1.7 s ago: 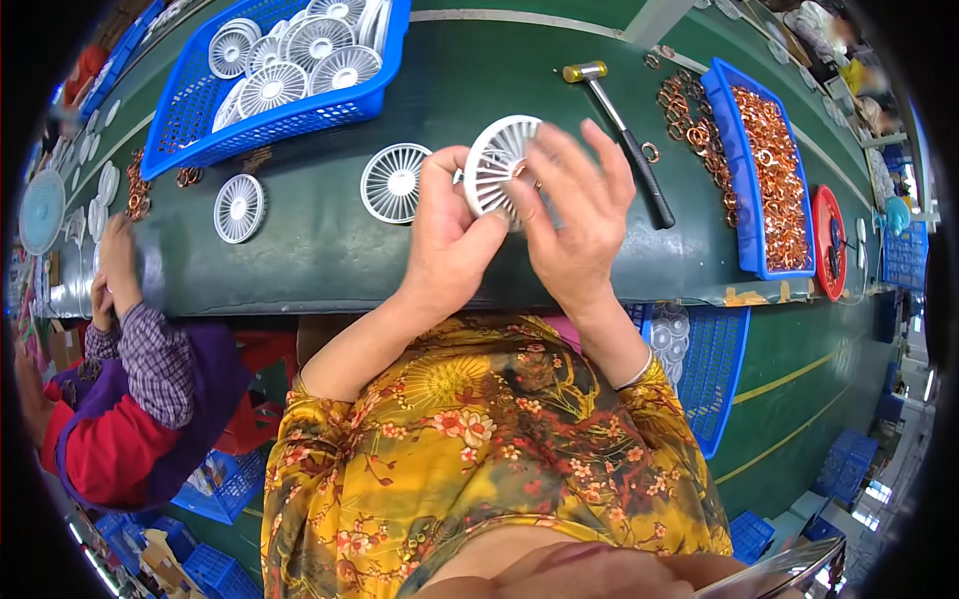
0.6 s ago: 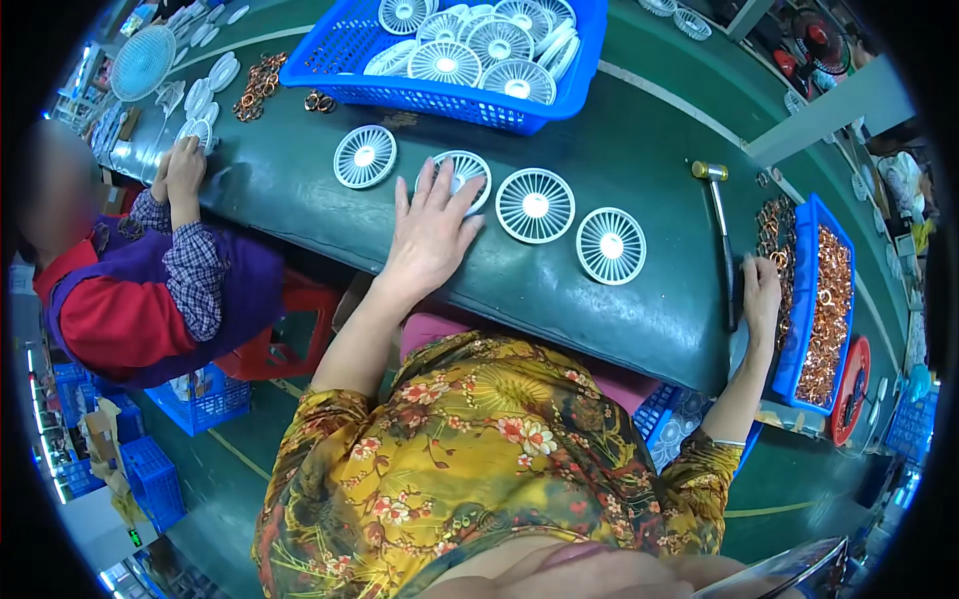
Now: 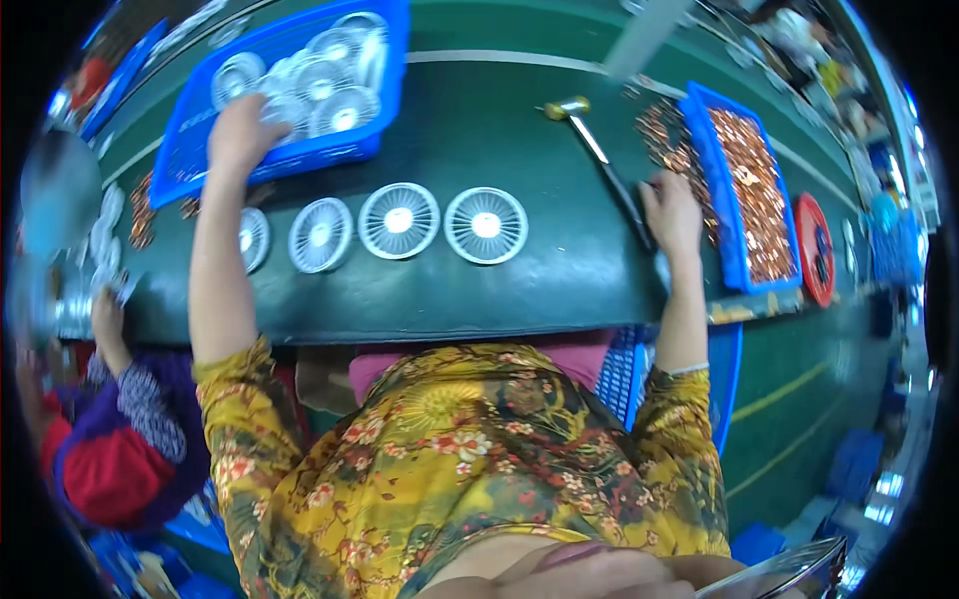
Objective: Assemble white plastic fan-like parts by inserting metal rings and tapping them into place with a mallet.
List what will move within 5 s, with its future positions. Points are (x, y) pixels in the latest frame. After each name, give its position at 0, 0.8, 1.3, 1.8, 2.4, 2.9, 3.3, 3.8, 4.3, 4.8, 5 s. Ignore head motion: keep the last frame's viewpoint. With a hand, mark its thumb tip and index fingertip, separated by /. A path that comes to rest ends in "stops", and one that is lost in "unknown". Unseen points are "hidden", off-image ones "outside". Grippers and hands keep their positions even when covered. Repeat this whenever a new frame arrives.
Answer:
white plastic fan grille: (282, 114) (499, 234) (478, 255) (550, 268) (563, 233) stops
white plastic fan grille: hidden hidden hidden hidden hidden (331, 92) (349, 81) (538, 207) (521, 223) (531, 254) (540, 313)
copper metal ring: hidden (508, 238) (528, 260) (546, 278) hidden hidden hidden hidden hidden hidden hidden
copper metal ring: hidden hidden hidden hidden hidden hidden (649, 182) (547, 219) (529, 225) (440, 231) (404, 234)
left hand: (280, 126)/(261, 106) (470, 221)/(476, 206) (423, 228)/(430, 197) (537, 279)/(532, 231) (546, 248)/(564, 227) (331, 109)/(322, 88) (311, 85)/(300, 74) (504, 212)/(529, 217) (507, 222)/(502, 190) (522, 239)/(524, 214) (544, 311)/(552, 262)
right hand: (643, 185)/(656, 186) (507, 256)/(520, 250) (473, 272)/(481, 246) (587, 253)/(580, 215) (673, 177)/(680, 181) (672, 169)/(680, 179) (637, 190)/(643, 189) (540, 239)/(550, 228) (527, 237)/(539, 236) (528, 271)/(542, 241) (538, 333)/(540, 299)

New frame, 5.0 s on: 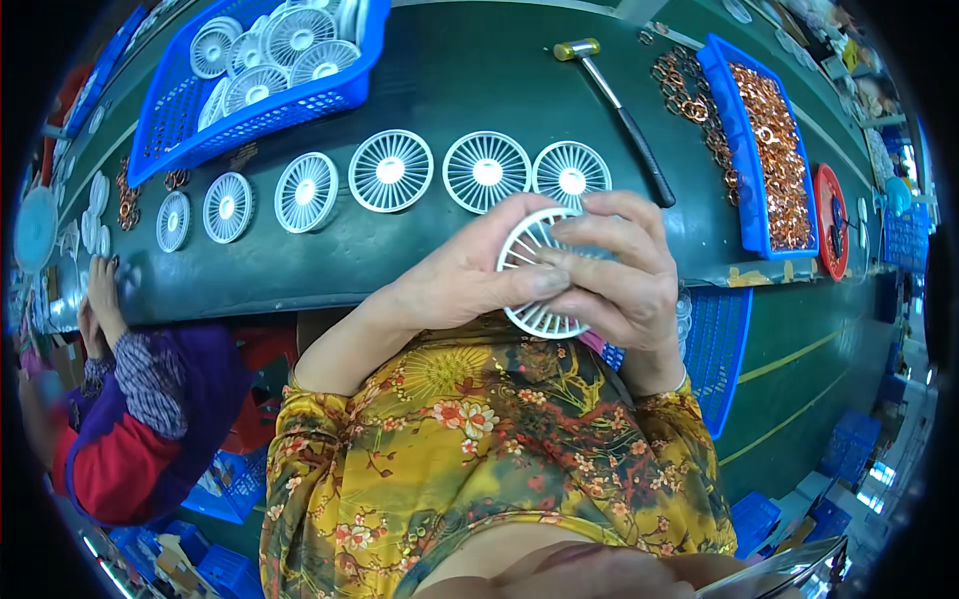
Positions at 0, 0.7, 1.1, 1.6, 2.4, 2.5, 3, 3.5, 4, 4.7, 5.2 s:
yellow-headed mallet: (619, 109) (625, 108) (651, 117) (741, 254) (636, 261) (624, 273) (667, 248) (570, 224) (536, 217) (482, 214) (490, 184)
white plastic fan grille: (391, 171) (391, 171) (391, 171) (391, 171) (391, 171) (391, 171) (391, 171) (391, 171) (391, 171) (382, 182) (513, 149)
white plastic fan grille: (487, 172) (487, 172) (487, 172) (487, 172) (487, 172) (487, 172) (487, 172) (487, 172) (454, 172) (603, 156) (603, 156)
white plastic fan grille: (571, 178) (571, 178) (571, 178) (571, 178) (571, 178) (571, 178) (533, 172) (536, 175) (665, 172) stops
white plastic fan grille: (551, 273) (243, 226) (665, 280) (655, 195) (634, 183) stops
copper metal ring: (395, 185) (279, 210) hidden hidden hidden hidden hidden hidden hidden hidden hidden
left hand: (556, 270)/(564, 214) (292, 218)/(249, 203) (633, 279)/(665, 270) (644, 225)/(661, 187) (576, 219)/(601, 119) (545, 222)/(571, 123) (540, 208)/(539, 108) (526, 213)/(524, 106) (467, 210)/(449, 96) (406, 220)/(374, 109) (325, 231)/(285, 146)
right hand: (549, 293)/(552, 255) (644, 169)/(661, 145) (669, 157)/(672, 158) (738, 307)/(742, 276) (646, 308)/(657, 273) (638, 326)/(643, 290) (660, 316)/(670, 276) (604, 273)/(605, 238) (577, 273)/(574, 232) (532, 261)/(518, 218) (534, 240)/(525, 201)

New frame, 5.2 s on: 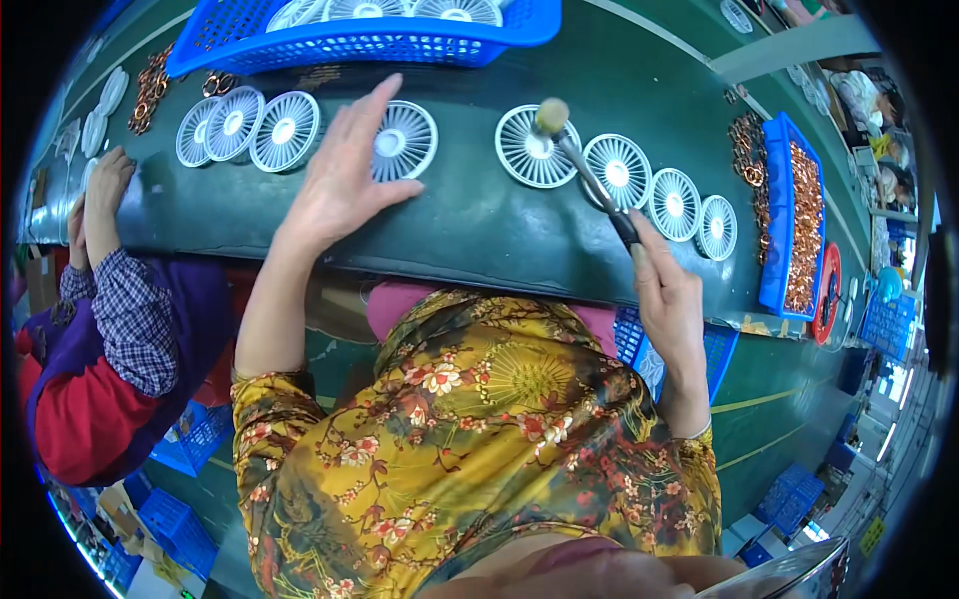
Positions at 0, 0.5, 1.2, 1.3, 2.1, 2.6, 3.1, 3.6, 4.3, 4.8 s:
yellow-headed mallet: (599, 192) (511, 186) (567, 160) (543, 184) (577, 203) (460, 178) (472, 184) (484, 185) (580, 189) (451, 190)
white plastic fan grille: (285, 130) (285, 130) (396, 163) (405, 165) (563, 202) stops
white plastic fan grille: (394, 142) (437, 156) (564, 113) stops
white plastic fan grille: (234, 123) (234, 123) (234, 123) (234, 123) (278, 108) (346, 151) (365, 175) (484, 134) stops
white plastic fan grille: hidden hidden hidden hidden hidden hidden hidden (249, 88) (354, 158) (354, 168)
left hand: (410, 186)/(397, 78) (466, 203)/(410, 77) (435, 193)/(411, 121) (450, 205)/(392, 101) (343, 120)/(266, 57) (403, 190)/(323, 96) (372, 171)/(306, 110) (285, 109)/(250, 90) (402, 194)/(364, 123) (404, 186)/(320, 120)
right hand: (630, 256)/(630, 218) (578, 243)/(568, 198) (619, 232)/(609, 188) (596, 238)/(578, 196) (620, 232)/(609, 206) (547, 216)/(531, 176) (537, 212)/(522, 182) (550, 212)/(536, 190) (625, 233)/(615, 211) (538, 222)/(519, 185)

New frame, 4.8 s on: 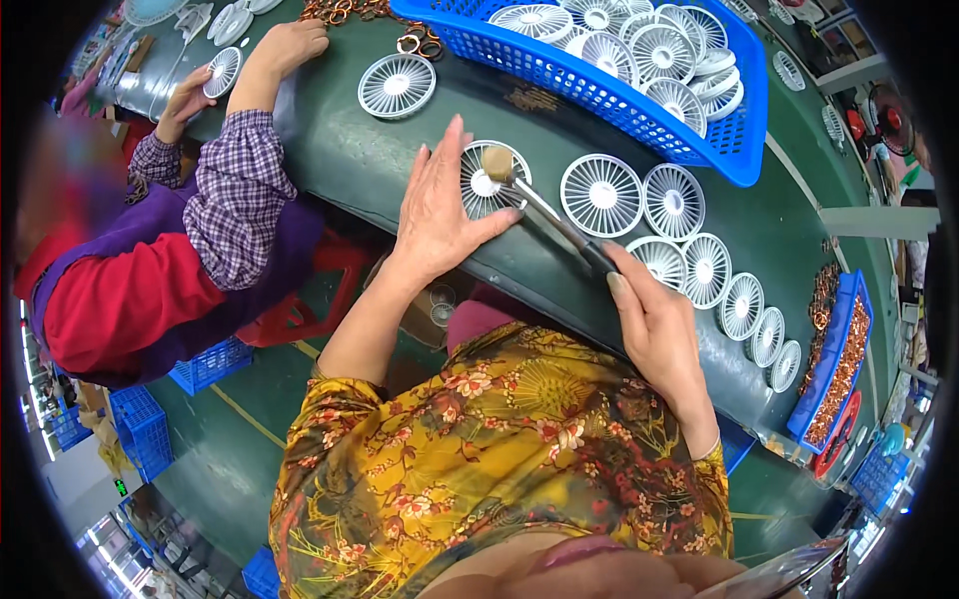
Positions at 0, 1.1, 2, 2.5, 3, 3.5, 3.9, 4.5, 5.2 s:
yellow-headed mallet: (566, 232) (508, 215) (793, 288) stops
white plastic fan grille: (653, 267) (653, 267) (653, 267) (653, 267) (653, 267) (622, 309) (376, 283) hidden hidden
white plastic fan grille: (673, 202) (673, 202) (673, 202) (673, 202) (673, 202) (673, 202) (673, 202) (673, 202) (561, 212)
white plastic fan grille: (704, 271) (704, 271) (704, 271) (704, 271) (704, 271) (704, 271) (704, 271) (613, 247) (451, 205)
white plastic fan grille: (742, 305) (742, 305) (742, 305) (742, 305) (742, 305) (742, 305) (683, 204) (623, 234) (457, 204)
white plastic fan grille: (766, 337) (766, 337) (766, 337) (766, 337) (766, 337) (685, 294) (394, 278) hidden hidden
white plastic fan grille: (784, 365) (784, 365) (784, 365) (757, 355) (759, 330) (698, 290) (377, 272) hidden hidden
white plastic fan grille: (397, 85) (409, 181) (372, 155) (546, 253) (618, 294) (634, 328) (361, 291) hidden hidden
white plastic fan grille: (602, 195) (602, 195) (602, 195) (602, 195) (602, 195) (602, 195) (602, 195) (602, 195) (546, 167)
white plastic fan grille: (491, 181) (509, 164) (509, 164) (509, 164) (509, 164) (509, 164) (509, 164) (509, 164) (464, 207)
left hand: (513, 210)/(461, 124) (450, 205)/(375, 111) (371, 156)/(335, 110) (512, 238)/(507, 197) (575, 277)/(582, 203) (592, 305)/(594, 255) (354, 259)/(385, 239) (360, 241)/(344, 234) (478, 201)/(467, 160)
right hand: (617, 282)/(611, 245) (566, 247)/(558, 215) (783, 325)/(795, 304) (751, 337)/(787, 312) (766, 310)/(799, 285) (697, 267)/(705, 247) (675, 204)/(711, 174) (611, 249)/(632, 188) (556, 182)/(581, 136)

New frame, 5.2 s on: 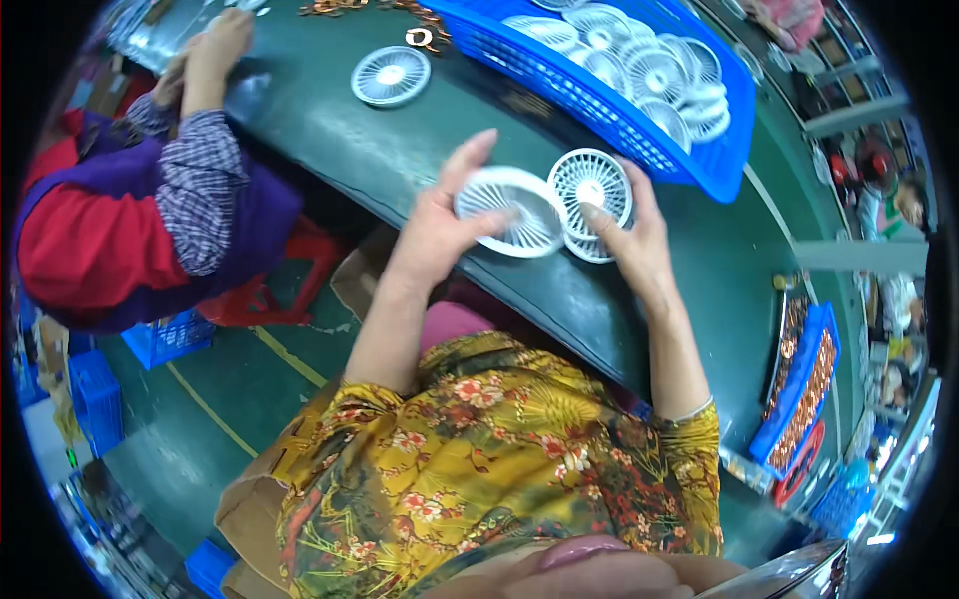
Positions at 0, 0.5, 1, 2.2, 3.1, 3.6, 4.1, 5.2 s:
yellow-headed mallet: (781, 337) (781, 337) (781, 337) (744, 333) (714, 318) (649, 311) (776, 299) (776, 299)
white plastic fan grille: (593, 237) (382, 267) hidden hidden hidden hidden hidden hidden
white plastic fan grille: (509, 213) (397, 294) hidden hidden hidden hidden hidden hidden
white plastic fan grille: (509, 213) (397, 294) hidden hidden hidden hidden hidden hidden
white plastic fan grille: (589, 190) (384, 276) hidden hidden hidden hidden hidden hidden
white plastic fan grille: (509, 217) (398, 300) hidden hidden hidden hidden hidden hidden
white plastic fan grille: (391, 75) (391, 75) (391, 75) (391, 75) (563, 196) (593, 240) (683, 268) hidden
white plastic fan grille: hidden hidden (441, 128) (619, 279) (681, 269) (681, 269) (689, 270) hidden
left hand: (513, 212)/(505, 169) (379, 270)/(378, 256) (458, 194)/(449, 170) (611, 313)/(641, 231) (575, 240)/(572, 140) (590, 276)/(614, 191) (657, 289)/(702, 268) (411, 250)/(412, 237)
right hand: (586, 206)/(610, 165) (460, 238)/(449, 224) (681, 322)/(678, 307) (727, 393)/(728, 368) (703, 376)/(711, 342) (650, 358)/(653, 327) (755, 341)/(766, 335) (768, 339)/(768, 346)

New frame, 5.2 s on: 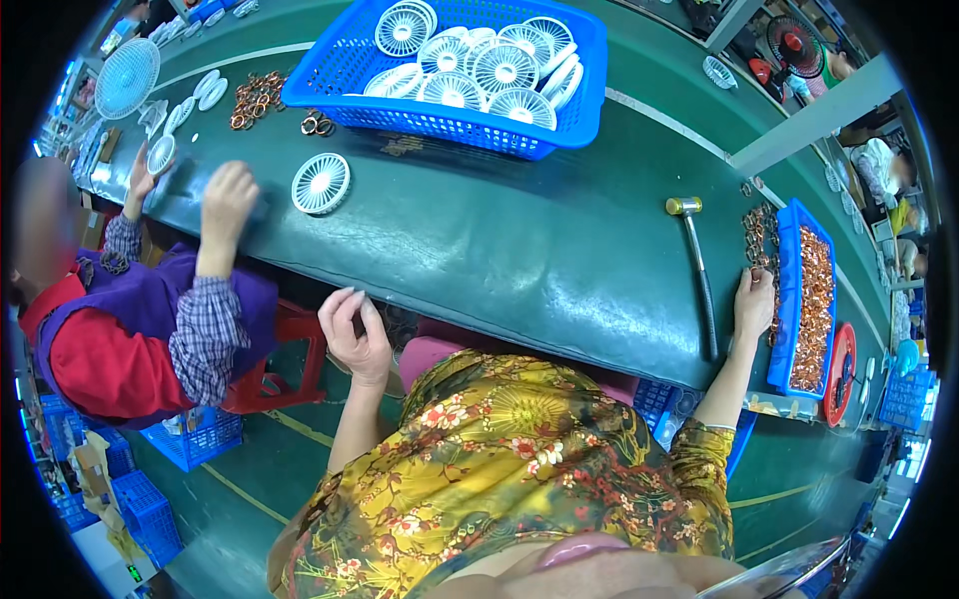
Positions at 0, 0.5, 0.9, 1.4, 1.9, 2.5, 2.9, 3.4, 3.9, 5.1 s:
large blue plastic basket: (457, 75) (454, 73) (458, 68) (508, 37) (506, 38) (524, 97) stops
white plastic fan grille: hidden hidden hidden hidden (456, 198) (456, 198) (548, 183) (626, 263) (618, 275) (625, 303)
copper metal ring: hidden hidden hidden hidden hidden hidden (754, 273) (630, 279) (616, 277) (621, 310)
left hand: (363, 303)/(357, 291) (347, 85)/(287, 88) (349, 89)/(282, 93) (374, 55)/(345, 62) (437, 65)/(400, 44) (467, 167)/(433, 112) (537, 210)/(539, 178) (591, 239)/(598, 240) (598, 268)/(597, 249) (616, 307)/(618, 257)
right hand: (749, 268)/(753, 275) (680, 189)/(676, 185) (572, 121)/(566, 111) (613, 99)/(619, 81) (615, 95)/(636, 76) (706, 200)/(736, 197) (745, 263)/(747, 266) (624, 297)/(637, 292) (614, 295)/(622, 288) (647, 308)/(654, 277)

